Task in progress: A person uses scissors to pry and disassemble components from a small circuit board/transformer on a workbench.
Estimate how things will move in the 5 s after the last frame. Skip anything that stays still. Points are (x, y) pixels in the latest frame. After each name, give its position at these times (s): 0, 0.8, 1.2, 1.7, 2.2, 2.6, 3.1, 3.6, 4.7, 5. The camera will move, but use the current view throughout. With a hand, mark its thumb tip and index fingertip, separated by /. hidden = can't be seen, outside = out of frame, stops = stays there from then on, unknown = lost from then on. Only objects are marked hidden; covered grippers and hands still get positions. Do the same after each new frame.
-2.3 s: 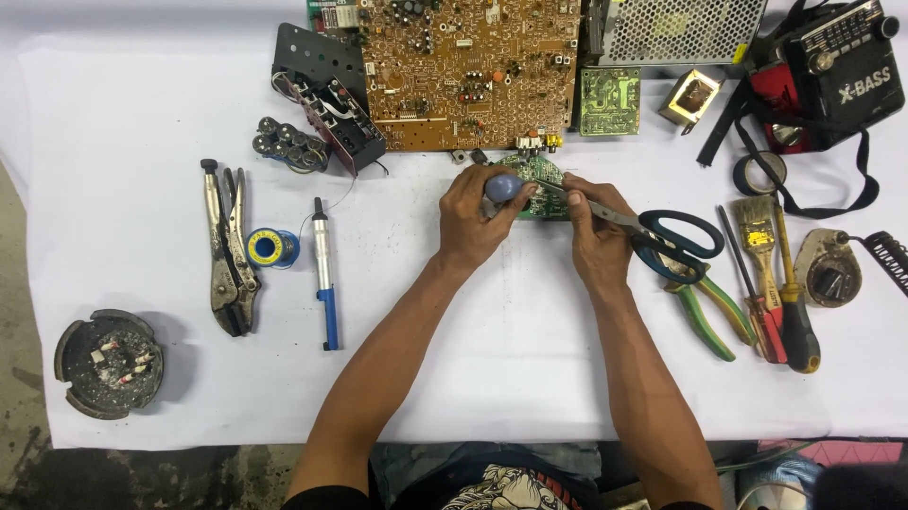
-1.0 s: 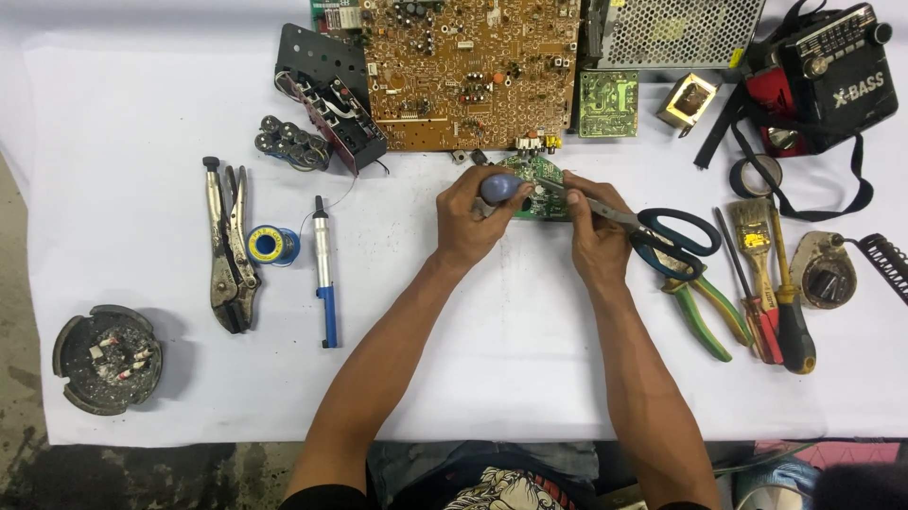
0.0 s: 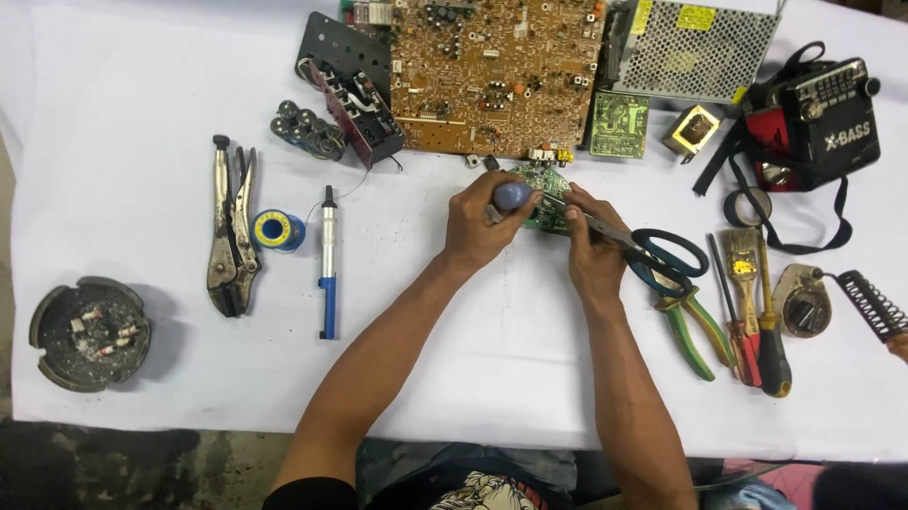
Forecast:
black and teal handled scissors: (633, 246) (641, 243) (645, 246) (645, 246) (645, 249) (656, 243) (654, 244) (648, 247) (636, 249) (637, 248)
right hand: (568, 205)/(565, 197) (584, 204)/(576, 194) (586, 207)/(579, 197) (582, 208)/(576, 201) (588, 207)/(584, 198) (595, 203)/(592, 195) (596, 204)/(590, 194) (585, 205)/(583, 194) (574, 208)/(572, 197) (573, 209)/(568, 203)

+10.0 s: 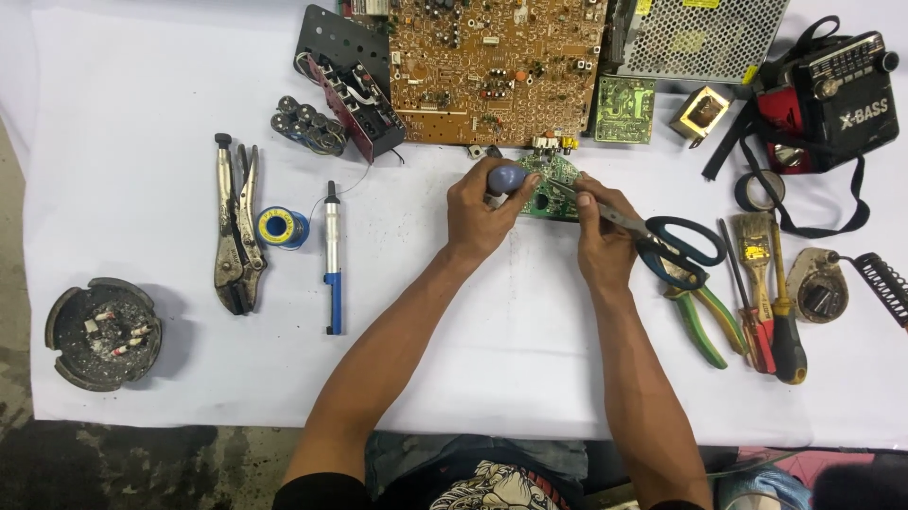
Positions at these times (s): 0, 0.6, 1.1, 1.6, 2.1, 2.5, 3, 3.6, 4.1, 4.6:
right hand: (582, 192)/(577, 182) (585, 188)/(580, 178) (587, 190)/(583, 181) (597, 188)/(591, 179) (593, 192)/(590, 182) (584, 187)/(582, 175) (593, 183)/(593, 171) (582, 195)/(579, 183) stops

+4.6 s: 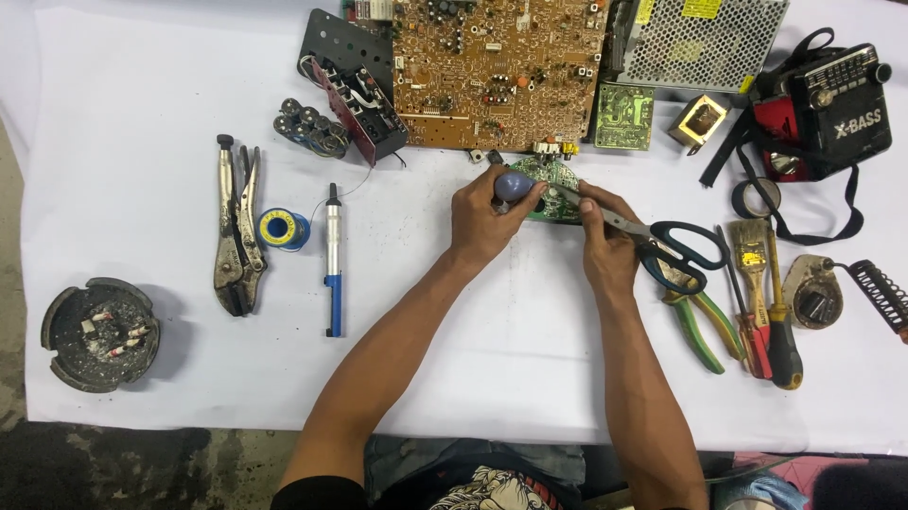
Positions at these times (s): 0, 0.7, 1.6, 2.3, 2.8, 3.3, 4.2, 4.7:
right hand: (578, 201)/(576, 189) (594, 192)/(589, 183) (569, 202)/(568, 192) (578, 196)/(574, 186) (576, 198)/(574, 189) (584, 198)/(579, 187) (582, 203)/(577, 194) (585, 196)/(581, 185)

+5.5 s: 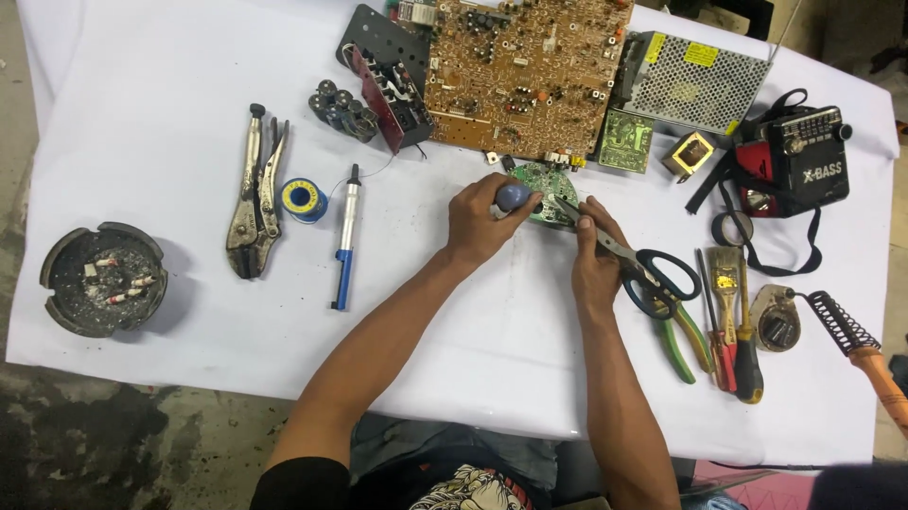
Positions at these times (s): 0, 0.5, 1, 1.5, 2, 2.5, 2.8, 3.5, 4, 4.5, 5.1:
black and teal handled scissors: (634, 261) (635, 257) (639, 256) (630, 252) (636, 255) (632, 252) (636, 253) (631, 247) (639, 242) (631, 244) (630, 247)
left hand: (536, 195)/(516, 187) (546, 207)/(526, 198) (548, 208)/(528, 197) (548, 205)/(529, 195) (545, 205)/(529, 194) (546, 205)/(530, 193) (544, 205)/(530, 194) (548, 206)/(534, 195) (547, 204)/(532, 194) (548, 204)/(531, 195) (542, 198)/(524, 189)

